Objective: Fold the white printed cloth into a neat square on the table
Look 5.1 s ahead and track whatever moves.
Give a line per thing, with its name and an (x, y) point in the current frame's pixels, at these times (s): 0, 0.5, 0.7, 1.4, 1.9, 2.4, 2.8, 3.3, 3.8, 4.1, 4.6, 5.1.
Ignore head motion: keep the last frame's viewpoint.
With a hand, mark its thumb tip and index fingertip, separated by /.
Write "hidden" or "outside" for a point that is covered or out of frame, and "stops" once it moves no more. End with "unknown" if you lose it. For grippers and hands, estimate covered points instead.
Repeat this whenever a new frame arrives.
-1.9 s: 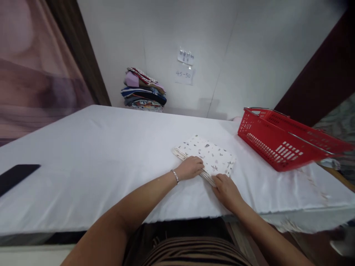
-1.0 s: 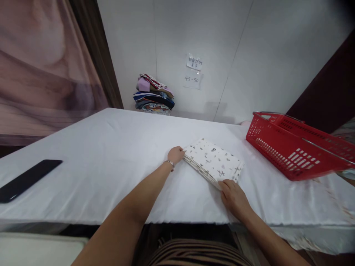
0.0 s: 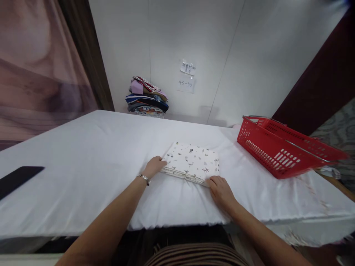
right hand: (213, 187)/(206, 185) (214, 189)/(207, 182) (213, 189)/(207, 182) (214, 189)/(206, 183) (214, 190)/(207, 182) (214, 189)/(207, 182) (215, 188)/(207, 182) (219, 184)/(214, 179) (216, 165)/(218, 169) (218, 167)/(219, 170) (216, 161)/(218, 165) (218, 163)/(220, 169)

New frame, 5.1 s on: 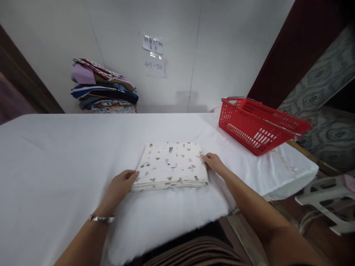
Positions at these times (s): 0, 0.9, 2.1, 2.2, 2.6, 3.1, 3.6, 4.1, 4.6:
right hand: (201, 157)/(204, 163) (205, 176)/(209, 182) (202, 173)/(205, 176) (201, 177)/(205, 180) (203, 173)/(209, 177) (202, 177)/(206, 178) (201, 177)/(206, 176) (202, 174)/(206, 173) (197, 179)/(200, 180)

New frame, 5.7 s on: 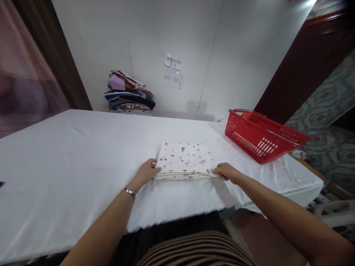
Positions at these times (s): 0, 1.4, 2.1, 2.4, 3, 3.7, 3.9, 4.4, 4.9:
left hand: (162, 168)/(159, 163) (182, 168)/(182, 162) (183, 155)/(179, 148) (181, 157)/(177, 150) (184, 163)/(180, 155) (158, 174)/(158, 172) (164, 181)/(164, 175) (159, 179)/(161, 175) (164, 177)/(167, 171)
right hand: (212, 174)/(217, 174) (204, 167)/(202, 156) (197, 155)/(198, 148) (198, 155)/(199, 149) (198, 166)/(196, 158) (206, 182)/(202, 171) stops

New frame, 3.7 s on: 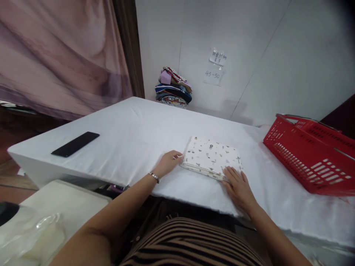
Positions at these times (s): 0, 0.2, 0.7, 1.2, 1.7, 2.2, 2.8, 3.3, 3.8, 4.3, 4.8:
left hand: (182, 158)/(182, 157) (186, 165)/(187, 161) (182, 162)/(185, 160) (187, 162)/(191, 158) (204, 165)/(202, 157) (205, 155)/(203, 147) stops
right hand: (226, 182)/(224, 170) (228, 184)/(226, 171) (228, 185)/(225, 172) (228, 184)/(223, 173) (226, 179)/(223, 167) (221, 154)/(225, 149) (241, 152)/(241, 155) (240, 153)/(239, 154) (237, 155)/(237, 157) (236, 157)/(239, 159) (237, 157)/(242, 161)

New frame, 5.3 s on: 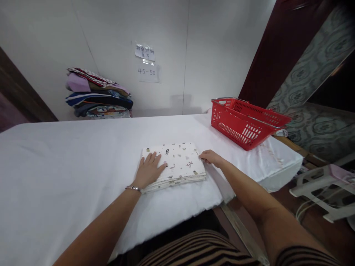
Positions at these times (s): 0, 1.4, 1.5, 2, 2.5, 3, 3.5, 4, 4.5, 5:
left hand: (164, 165)/(160, 156) (165, 165)/(161, 156) (165, 164)/(160, 156) (160, 160)/(160, 156) (153, 177)/(153, 170) (145, 189)/(149, 185) (140, 192)/(144, 188) (155, 186)/(158, 185) (151, 189)/(156, 186) (127, 196)/(131, 193)
right hand: (198, 157)/(203, 159) (200, 163)/(205, 166) (199, 162)/(203, 165) (200, 162)/(202, 161) (206, 166)/(204, 163) (207, 178)/(201, 176) (203, 177)/(199, 178) (182, 179)/(179, 180) (183, 181)/(180, 181) (181, 179)/(177, 178)

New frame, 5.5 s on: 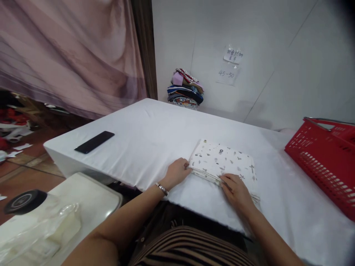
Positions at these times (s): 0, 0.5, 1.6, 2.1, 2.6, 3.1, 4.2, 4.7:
white printed cloth: (222, 168) (222, 168) (222, 166) (222, 166) (222, 166) (221, 167) (209, 153) (211, 153)
left hand: (190, 169)/(188, 167) (186, 169)/(187, 169) (194, 160)/(193, 153) (216, 158)/(211, 148) (216, 158)/(212, 148) (206, 141)/(200, 139) (197, 154)/(197, 146) (202, 165)/(202, 164)
right hand: (223, 183)/(218, 178) (222, 185)/(218, 179) (226, 175)/(224, 166) (225, 174)/(223, 165) (230, 157)/(232, 151) (247, 164)/(254, 158) (225, 165)/(222, 158) (223, 169)/(219, 167)

